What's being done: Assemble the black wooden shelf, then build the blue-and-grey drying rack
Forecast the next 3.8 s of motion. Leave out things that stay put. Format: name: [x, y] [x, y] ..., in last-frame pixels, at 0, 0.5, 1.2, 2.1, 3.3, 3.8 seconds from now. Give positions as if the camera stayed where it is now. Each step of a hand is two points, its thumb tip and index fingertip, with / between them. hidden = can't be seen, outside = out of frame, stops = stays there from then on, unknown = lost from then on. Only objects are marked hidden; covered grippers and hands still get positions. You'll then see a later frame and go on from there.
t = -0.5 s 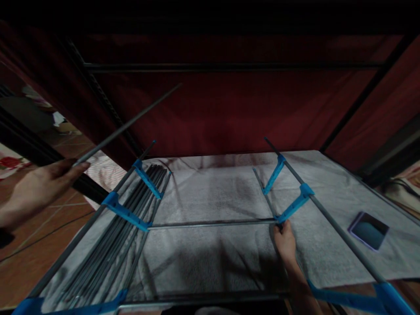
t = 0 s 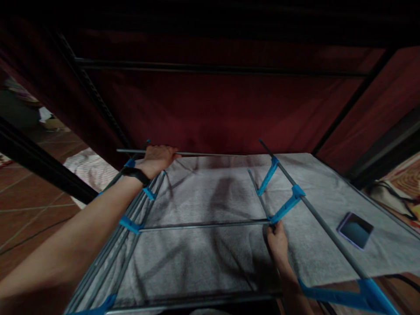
grey rack side frame with blue brackets: [297, 193] [299, 195] [305, 198] [305, 198] [309, 199] [310, 198]
grey metal rod: [180, 154] [197, 193] [196, 207] [196, 205] [205, 197] [207, 197]
left hand: [179, 156]/[173, 153] [184, 197]/[187, 195] [177, 214]/[183, 212] [183, 209]/[188, 205] [185, 201]/[193, 197] [188, 200]/[195, 198]
right hand: [270, 228]/[272, 220] [276, 230]/[282, 225] [249, 203]/[252, 200] [247, 197]/[247, 196] [256, 201]/[257, 196] [231, 199]/[226, 196]

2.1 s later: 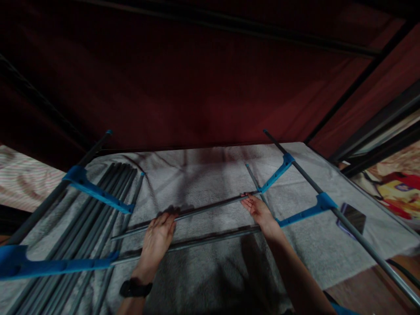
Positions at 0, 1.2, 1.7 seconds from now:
grey metal rod: [188, 214] [199, 202] [202, 202]
left hand: [173, 222]/[178, 214] [174, 211]/[183, 204] [178, 209]/[186, 205]
right hand: [248, 197]/[248, 196] [259, 201]/[259, 195] [230, 201]/[224, 197]

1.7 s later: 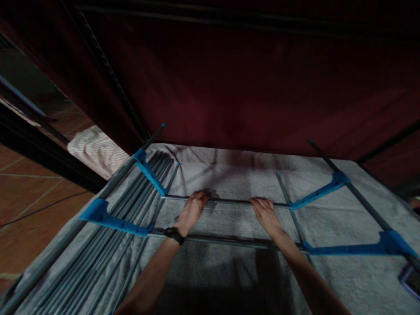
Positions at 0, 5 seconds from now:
right hand: [255, 208]/[248, 202] [294, 212]/[293, 205]

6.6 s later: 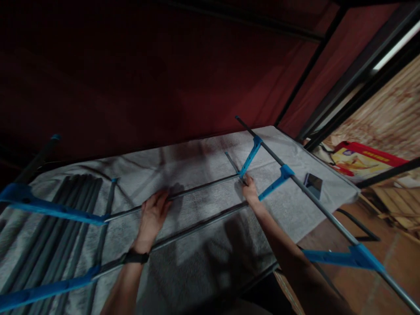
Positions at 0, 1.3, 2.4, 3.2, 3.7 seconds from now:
grey rack side frame with blue brackets: [286, 172] [309, 207] [311, 205] [310, 212] [308, 221]
left hand: [170, 201]/[170, 195] [286, 263]/[286, 257] [289, 263]/[293, 259] [259, 242]/[261, 236] [258, 233]/[256, 223]
right hand: [243, 185]/[241, 178] [288, 246]/[284, 244] [288, 244]/[283, 240] unknown

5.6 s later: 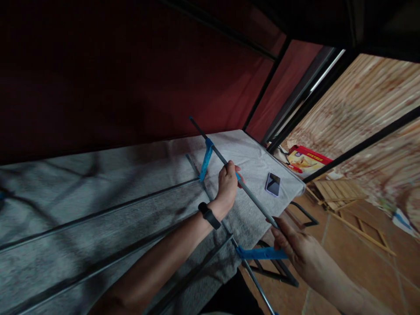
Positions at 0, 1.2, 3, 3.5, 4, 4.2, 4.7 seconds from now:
grey rack side frame with blue brackets: [253, 199] [250, 199] [204, 230] stops
grey metal rod: [184, 282] [184, 282] outside outside outside outside [173, 310]
right hand: [276, 232]/[266, 225] [265, 217]/[258, 215] outside outside outside outside outside

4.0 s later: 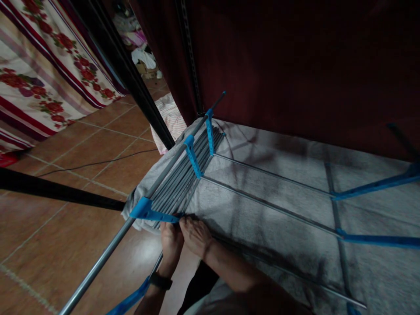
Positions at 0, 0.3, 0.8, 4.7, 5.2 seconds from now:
grey metal rod: [266, 261] [266, 256] [270, 255] hidden [288, 202]
right hand: [185, 228]/[182, 222] [186, 227]/[182, 222] [184, 230]/[184, 232] unknown

